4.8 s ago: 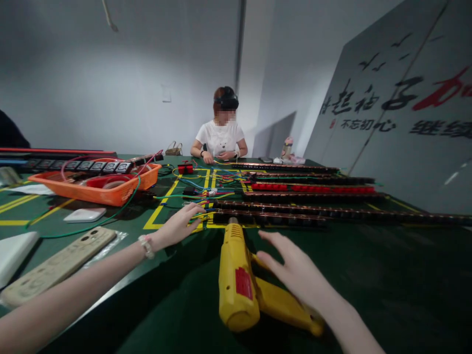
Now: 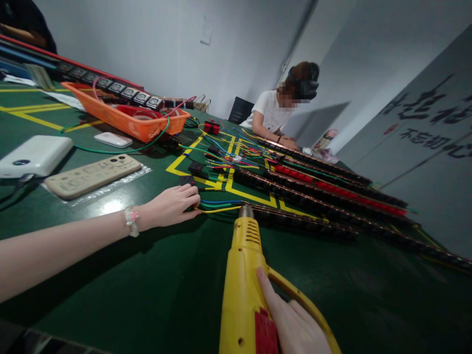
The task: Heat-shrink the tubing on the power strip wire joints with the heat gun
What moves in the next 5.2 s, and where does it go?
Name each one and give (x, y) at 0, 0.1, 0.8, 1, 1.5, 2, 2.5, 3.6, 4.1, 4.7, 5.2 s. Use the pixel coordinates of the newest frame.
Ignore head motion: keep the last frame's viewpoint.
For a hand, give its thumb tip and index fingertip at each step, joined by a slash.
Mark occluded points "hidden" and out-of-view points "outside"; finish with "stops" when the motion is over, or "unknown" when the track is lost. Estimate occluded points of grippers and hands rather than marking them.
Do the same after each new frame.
yellow heat gun: (249, 291) (244, 289) (215, 292) (206, 291) (176, 288) (174, 286) (174, 285) (172, 271) (183, 275) (205, 276) (225, 270)
left hand: (201, 212)/(195, 206) (200, 210)/(194, 205) (185, 199)/(183, 201) (186, 196)/(186, 198) (186, 196)/(187, 198) (187, 197)/(187, 197) (186, 196)/(187, 197) (187, 190)/(188, 190) (187, 191)/(187, 192) (185, 191)/(187, 191) (186, 191)/(184, 194)
right hand: (244, 346)/(266, 270) (239, 346)/(262, 268) (227, 323)/(230, 270) (217, 327)/(219, 269) (187, 335)/(185, 263) (184, 339)/(186, 261) (202, 338)/(185, 263) outside/(183, 245) (197, 317)/(195, 253) (206, 325)/(219, 256) (197, 339)/(243, 250)

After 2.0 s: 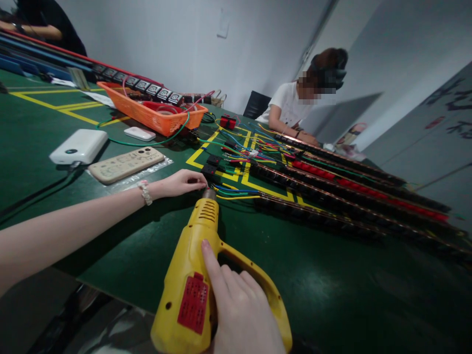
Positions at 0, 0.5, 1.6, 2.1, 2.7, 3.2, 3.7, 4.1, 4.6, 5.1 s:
yellow heat gun: (199, 264) (200, 263) (198, 250) (207, 255) (227, 258) (245, 254) (245, 255) (241, 259) (219, 261) (196, 256)
right hand: (207, 311)/(211, 241) (223, 311)/(210, 243) (158, 346)/(208, 227) (219, 294)/(218, 236) (227, 302)/(241, 240) (220, 311)/(263, 238) (222, 319)/(259, 238) (218, 320)/(256, 241) (227, 303)/(230, 243) (210, 296)/(209, 236)

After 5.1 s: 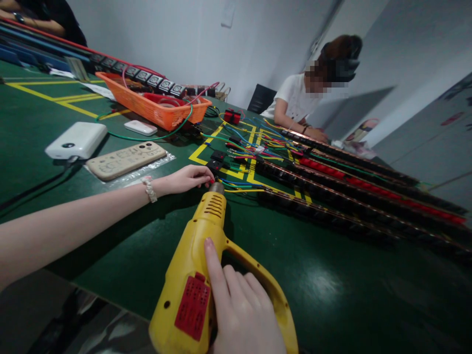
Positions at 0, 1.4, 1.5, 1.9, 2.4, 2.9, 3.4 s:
yellow heat gun: (201, 262) (223, 262) (226, 262) (239, 263) (258, 257) (236, 265) (201, 261)
right hand: (216, 304)/(215, 241) (222, 308)/(234, 240) (223, 309)/(239, 241) (221, 324)/(256, 244) (232, 318)/(272, 241) (228, 311)/(251, 248) (225, 303)/(212, 243)

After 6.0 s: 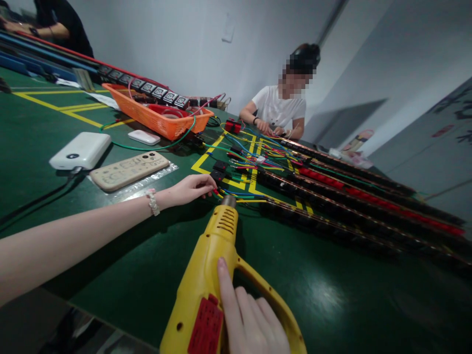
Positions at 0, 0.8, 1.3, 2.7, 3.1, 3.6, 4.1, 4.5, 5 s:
yellow heat gun: (211, 281) (199, 273) (213, 276) (253, 277) (223, 280) (197, 270) (195, 268) (212, 276) (249, 280)
right hand: (238, 308)/(224, 261) (210, 311)/(212, 252) (209, 323)/(227, 258) (226, 348)/(269, 260) (234, 316)/(236, 262) (203, 320)/(211, 252) (196, 324)/(209, 249) (211, 324)/(225, 256) (231, 335)/(265, 261)

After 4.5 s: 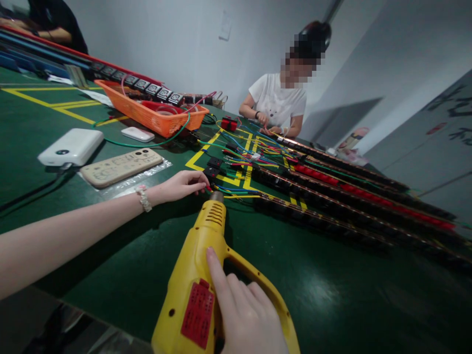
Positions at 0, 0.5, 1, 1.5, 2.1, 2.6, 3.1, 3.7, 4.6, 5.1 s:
yellow heat gun: (202, 269) (239, 272) (247, 267) (238, 270) (200, 266) (185, 262) (182, 262) (208, 268) (244, 264) (227, 266)
right hand: (201, 317)/(214, 249) (220, 327)/(255, 254) (219, 329)/(265, 250) (210, 335)/(255, 251) (216, 308)/(211, 246) (173, 312)/(199, 240) (147, 343)/(197, 239) (208, 316)/(220, 250) (214, 323)/(261, 248) (186, 345)/(246, 248)

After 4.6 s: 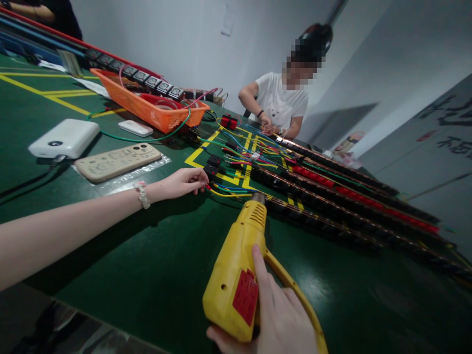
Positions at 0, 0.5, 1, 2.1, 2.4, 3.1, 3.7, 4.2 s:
yellow heat gun: (244, 264) (227, 265) (192, 260) (202, 265) (227, 268) (243, 265) (219, 268) (185, 263)
right hand: (213, 322)/(261, 248) (185, 343)/(246, 247) (174, 297)/(207, 241) (204, 307)/(217, 246) (205, 320)/(242, 250) (210, 331)/(261, 250) (205, 311)/(236, 252) (192, 309)/(199, 244)

